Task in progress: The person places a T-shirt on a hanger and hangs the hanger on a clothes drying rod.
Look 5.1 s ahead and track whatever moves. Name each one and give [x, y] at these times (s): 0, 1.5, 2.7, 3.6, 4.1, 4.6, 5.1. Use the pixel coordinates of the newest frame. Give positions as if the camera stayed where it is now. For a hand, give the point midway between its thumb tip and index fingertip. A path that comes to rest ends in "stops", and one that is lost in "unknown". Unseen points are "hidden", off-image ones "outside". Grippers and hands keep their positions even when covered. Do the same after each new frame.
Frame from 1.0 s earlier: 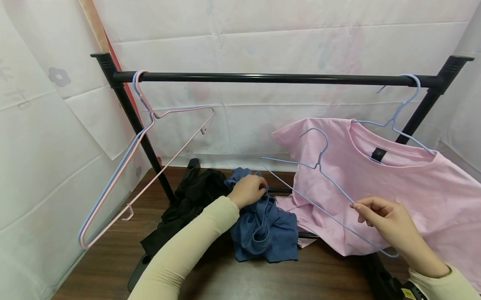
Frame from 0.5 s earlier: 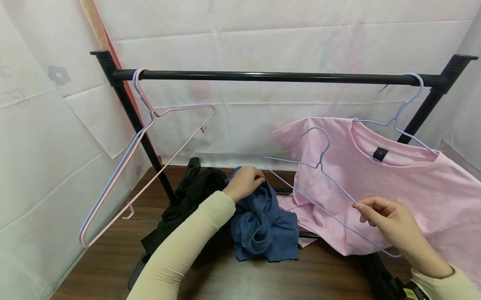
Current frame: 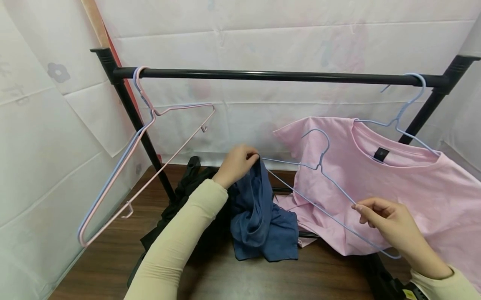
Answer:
light blue wire hanger: [320, 169] [315, 173] [320, 163] [313, 157] [304, 155] [296, 152] [288, 150]
left hand: [254, 156] [243, 167] [243, 151] [250, 149] [254, 149] [259, 147] [264, 147]
right hand: [351, 211] [354, 216] [351, 208] [343, 201] [332, 198] [322, 194] [313, 191]

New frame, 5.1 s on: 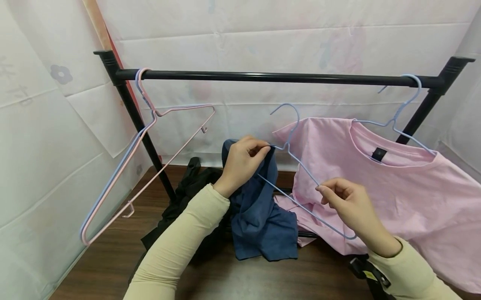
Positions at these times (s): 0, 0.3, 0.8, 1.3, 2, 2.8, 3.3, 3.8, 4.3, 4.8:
dark blue T-shirt: [257, 208] [257, 207] [258, 205] [257, 201] [256, 201] [254, 200] [253, 200] [253, 200] stops
light blue wire hanger: [287, 150] [284, 148] [281, 146] [283, 145] [281, 146] [277, 142] stops
left hand: [264, 148] [269, 149] [273, 153] [262, 134] [265, 146] [262, 143] [259, 143] stops
right hand: [313, 190] [309, 189] [304, 188] [307, 188] [308, 187] [309, 175] [279, 183] [259, 198] [248, 200] [248, 207]

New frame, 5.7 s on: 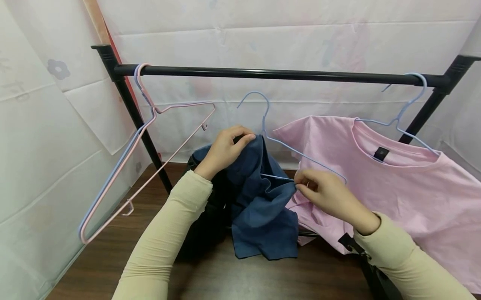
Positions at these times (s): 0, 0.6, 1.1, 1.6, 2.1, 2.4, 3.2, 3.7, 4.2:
dark blue T-shirt: [254, 196] [253, 197] [253, 197] [252, 196] [256, 193] [261, 190] [268, 186] [270, 187] [272, 189]
light blue wire hanger: [264, 134] [265, 135] [264, 136] [259, 133] [253, 130] [249, 130] [248, 131] [252, 132] [257, 131]
left hand: [249, 137] [249, 138] [250, 138] [245, 137] [239, 133] [235, 133] [235, 134] [239, 136] [243, 135]
right hand: [291, 188] [289, 202] [275, 213] [285, 208] [302, 196] [310, 190] [331, 173] [325, 163] [309, 157]

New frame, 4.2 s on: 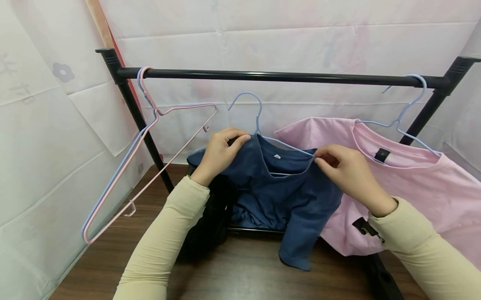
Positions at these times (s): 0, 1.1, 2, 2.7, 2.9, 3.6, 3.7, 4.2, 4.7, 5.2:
light blue wire hanger: [258, 133] [259, 134] [260, 135] [260, 130] [261, 131] [277, 125] [279, 125] [284, 127] [282, 128] [280, 132]
left hand: [244, 137] [245, 138] [245, 138] [245, 135] [246, 135] [238, 133] [237, 134] [230, 140] [227, 142] [226, 145]
right hand: [310, 158] [298, 152] [309, 163] [299, 152] [299, 152] [314, 149] [316, 149] [320, 150] [322, 155] [329, 164]

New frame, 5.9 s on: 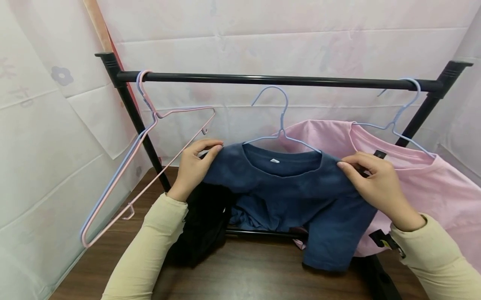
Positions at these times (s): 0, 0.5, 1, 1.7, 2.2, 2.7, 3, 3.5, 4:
dark blue T-shirt: [286, 193] [296, 188] [317, 185] hidden hidden [363, 186] [361, 189] [357, 192] [352, 193]
light blue wire hanger: [282, 133] [300, 122] [325, 110] hidden hidden [387, 109] [380, 115] [369, 122] [360, 126]
left hand: [215, 146] [201, 164] [182, 175] [158, 177] [150, 170] [154, 165] stops
right hand: [335, 166] [353, 160] [383, 152] unknown

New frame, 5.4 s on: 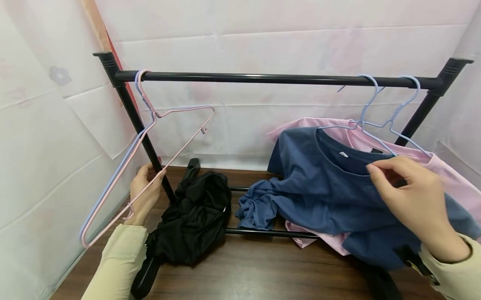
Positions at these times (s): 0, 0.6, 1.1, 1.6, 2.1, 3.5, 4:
right hand: [367, 169] [304, 171] [263, 170] [231, 163] [202, 154] [131, 155] [123, 158]

